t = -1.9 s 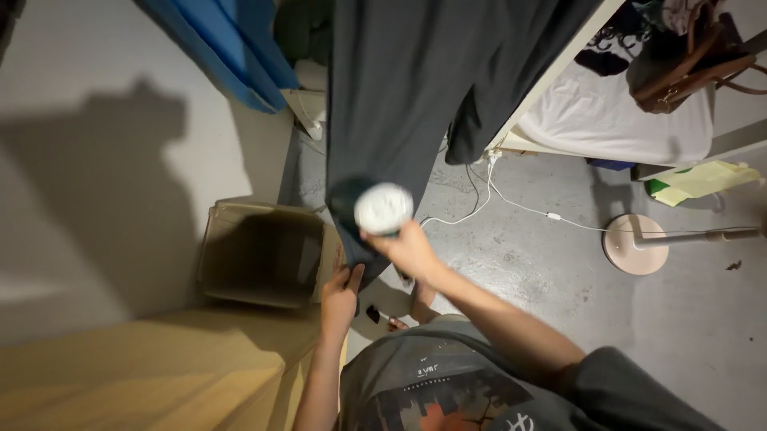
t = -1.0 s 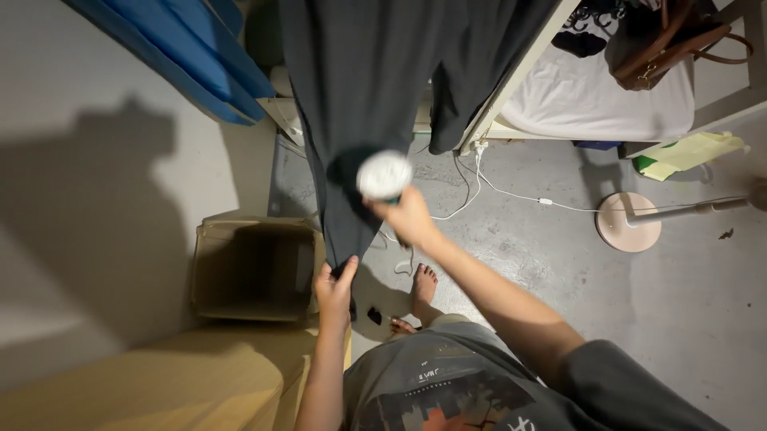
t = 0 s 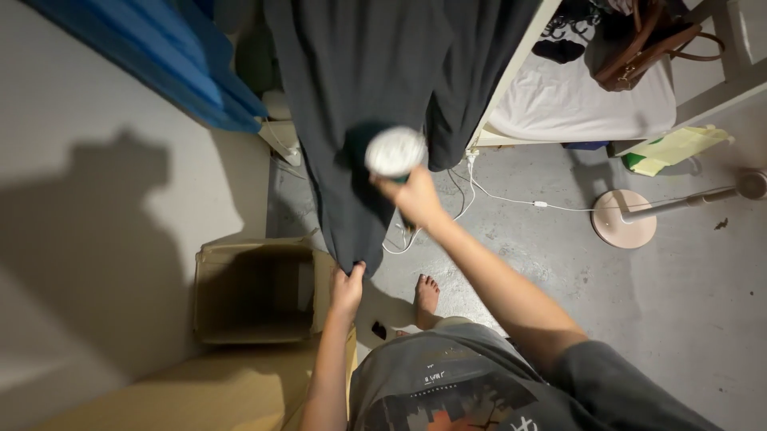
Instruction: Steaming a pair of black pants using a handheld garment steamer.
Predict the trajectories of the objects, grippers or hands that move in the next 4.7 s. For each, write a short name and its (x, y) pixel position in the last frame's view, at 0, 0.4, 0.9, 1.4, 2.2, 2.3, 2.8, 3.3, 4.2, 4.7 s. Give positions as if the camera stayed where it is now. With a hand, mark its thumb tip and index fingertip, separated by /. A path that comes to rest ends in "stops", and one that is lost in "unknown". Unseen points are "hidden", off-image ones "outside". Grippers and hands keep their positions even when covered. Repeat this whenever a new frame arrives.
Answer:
green and white handheld garment steamer: (388, 156) (394, 166) (399, 199) (402, 196) (408, 169) (419, 138) (392, 164) (360, 245) (350, 231) (344, 244)
black pants: (378, 84) (368, 84) (365, 86) (368, 86) (376, 78) (377, 81) (365, 91) (367, 104) (364, 140) (347, 147)
left hand: (363, 262)/(357, 256) (382, 243)/(376, 240) (385, 240)/(387, 240) (393, 246)/(390, 246) (392, 258)/(381, 257) (393, 261)/(382, 255) (370, 280)/(361, 279) (342, 288)/(335, 283) (346, 318)/(342, 314) (357, 324)/(348, 321)
right hand: (376, 178)/(380, 161) (385, 190)/(390, 174) (394, 222)/(396, 205) (395, 220)/(399, 201) (397, 193)/(400, 176) (406, 162)/(408, 146) (378, 188)/(379, 171) (354, 273)/(353, 256) (339, 253)/(347, 239) (335, 272)/(336, 251)

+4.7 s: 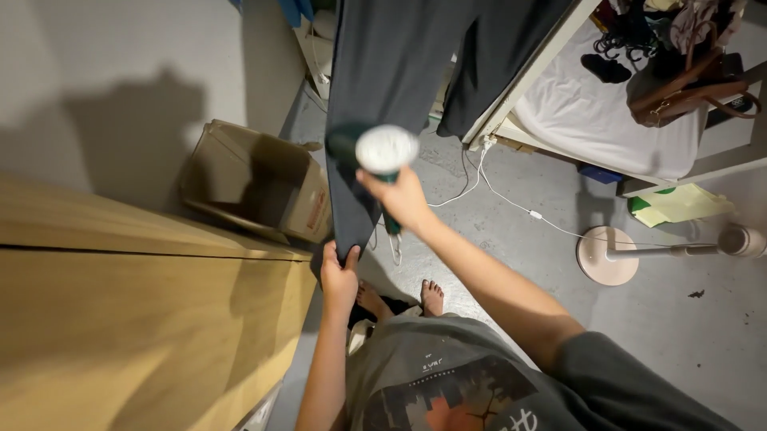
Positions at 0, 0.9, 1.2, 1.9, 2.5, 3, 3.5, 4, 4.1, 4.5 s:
green and white handheld garment steamer: (379, 157) (379, 193) (380, 227) (377, 232) (367, 253) (365, 228) (364, 211) (370, 207) (379, 187) (404, 184)
black pants: (413, 66) (404, 87) (412, 89) (418, 92) (409, 95) (408, 96) (393, 98) (405, 94) stops
left hand: (354, 246)/(345, 241) (367, 281)/(356, 276) (361, 288)/(355, 291) (352, 295)/(344, 291) (345, 292)/(333, 281) (339, 288)/(334, 288) (343, 291)/(340, 290) (335, 286)/(327, 282) (342, 283)/(335, 279) (315, 270)/(311, 263)
right hand: (361, 179)/(366, 162) (367, 207)/(374, 193) (371, 247)/(376, 232) (368, 251)/(373, 239) (364, 273)/(368, 257) (357, 246)/(359, 232) (352, 231)/(357, 222) (360, 226)/(365, 211) (364, 204)/(373, 193) (387, 199)/(395, 200)

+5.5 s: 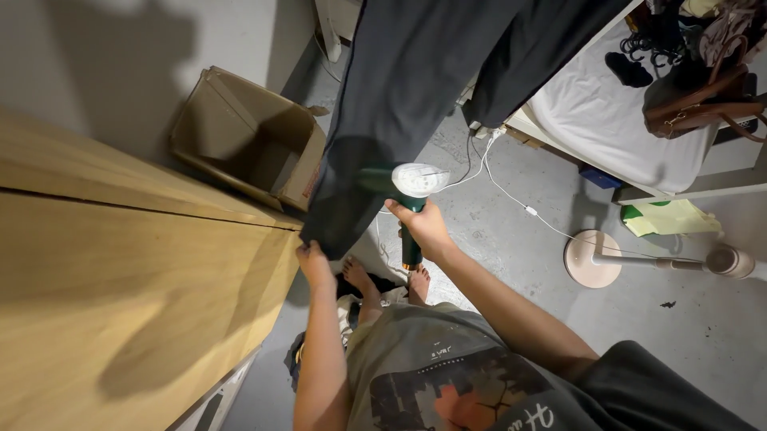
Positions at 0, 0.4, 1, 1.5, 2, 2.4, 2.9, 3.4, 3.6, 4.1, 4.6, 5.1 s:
green and white handheld garment steamer: (409, 190) (377, 218) (396, 215) (379, 220) (374, 215) (373, 220) (369, 216) (362, 219) (364, 216) (377, 193) (383, 213) (382, 208)
black pants: (425, 72) (421, 73) (415, 85) (410, 82) (414, 82) (416, 81) (413, 86) (408, 87) (408, 87) (408, 84) (416, 75) (419, 71)
left hand: (316, 239)/(317, 239) (307, 242)/(307, 244) (348, 243)/(345, 239) (342, 250)/(334, 250) (341, 254)/(333, 252) (337, 255)/(328, 251) (331, 258)/(324, 253) (326, 263)/(317, 258) (325, 263)/(315, 259) (327, 263)/(319, 259) (324, 248)/(310, 240) (329, 236)/(322, 243)
right hand: (387, 203)/(395, 204) (361, 231)/(366, 222) (384, 217)/(389, 236) (369, 224)/(375, 239) (362, 225)/(367, 228) (364, 230)/(365, 232) (360, 233)/(363, 225) (352, 237)/(356, 223) (356, 229)/(364, 219) (364, 212)/(372, 201) (365, 227)/(368, 218) (361, 221)/(370, 208)

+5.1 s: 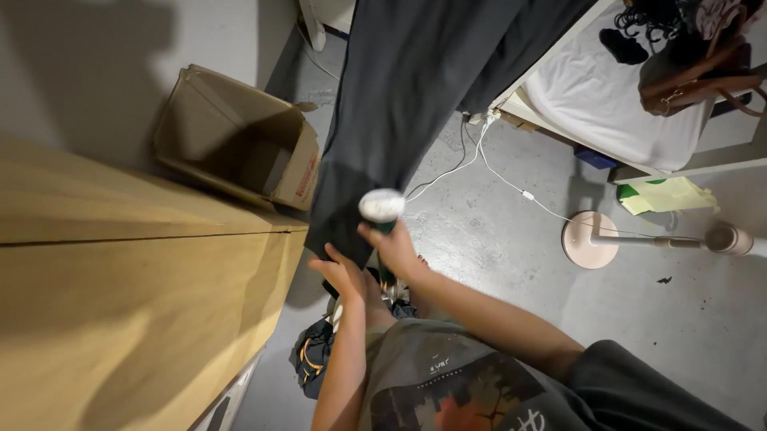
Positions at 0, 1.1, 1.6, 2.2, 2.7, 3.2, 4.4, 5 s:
green and white handheld garment steamer: (381, 214) (389, 205) (408, 173) (406, 166) (430, 135) (427, 111) (428, 174) (459, 164)
black pants: (413, 72) (419, 68) (428, 61) (431, 57) (435, 61) (419, 64) (437, 61) (485, 56)
left hand: (329, 243)/(323, 250) (336, 244)/(329, 248) (339, 230)/(340, 232) (359, 222)/(365, 210) (347, 228)/(359, 217) (332, 238)/(346, 223) (348, 235)/(353, 224) (403, 189)/(413, 203)
right hand: (361, 229)/(369, 215) (372, 218)/(382, 206) (389, 175)/(397, 169) (388, 174)/(396, 163) (410, 141)/(424, 139) (404, 118)/(419, 109) (411, 178)/(421, 168) (442, 170)/(451, 164)

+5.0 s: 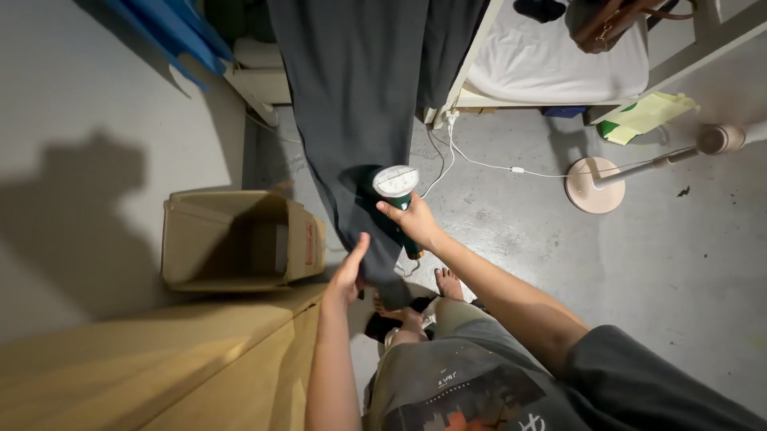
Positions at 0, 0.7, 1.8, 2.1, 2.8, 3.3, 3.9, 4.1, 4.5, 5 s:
green and white handheld garment steamer: (393, 189) (392, 83) (410, 37) (401, 99) (424, 105) (447, 69) outside outside outside outside
black pants: (366, 90) (368, 43) (369, 15) (360, 8) outside outside outside outside outside outside
left hand: (357, 235)/(376, 239) (362, 268)/(375, 270) (384, 229)/(384, 227) (392, 214)/(385, 203) (381, 227)/(370, 220) (356, 224)/(333, 206) (358, 153)/(351, 135) (466, 120)/(470, 116) (442, 88)/(426, 60) (437, 77)/(440, 74)
right hand: (379, 203)/(388, 190) (370, 106)/(377, 93) (383, 66)/(393, 41) (385, 126)/(391, 102) (404, 133)/(410, 111) (422, 103)/(426, 78) outside outside outside outside

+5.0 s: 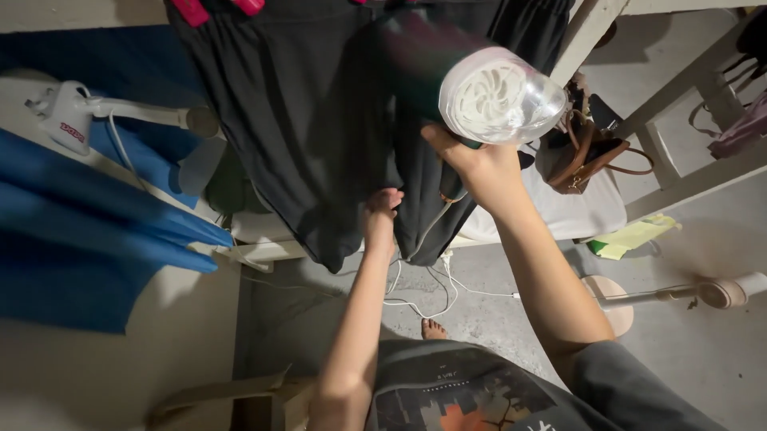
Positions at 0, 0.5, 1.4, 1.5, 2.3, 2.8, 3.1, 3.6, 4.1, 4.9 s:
green and white handheld garment steamer: (472, 86) (467, 87) (411, 125) (403, 137) (370, 192) (392, 151) (392, 173) (418, 134) (474, 122) (489, 129)
black pants: (354, 120) (342, 125) (332, 119) (329, 122) (333, 122) (332, 120) (334, 127) (343, 123) (341, 118) (332, 119)
left hand: (389, 195)/(392, 193) (354, 194)/(328, 181) (328, 234)/(309, 225) (325, 234)/(306, 228) (327, 239)/(314, 227) (322, 228)/(315, 220) (349, 227)/(324, 209) (373, 213)/(345, 210) (380, 179)/(374, 175) (407, 198)/(396, 190)
right hand: (430, 136)/(440, 115) (425, 136)/(436, 127) (383, 173)/(391, 151) (378, 186)/(385, 164) (355, 234)/(361, 207) (374, 192)/(380, 169) (375, 216)/(379, 190) (399, 173)/(407, 147) (452, 154)/(471, 128) (465, 163)/(508, 131)

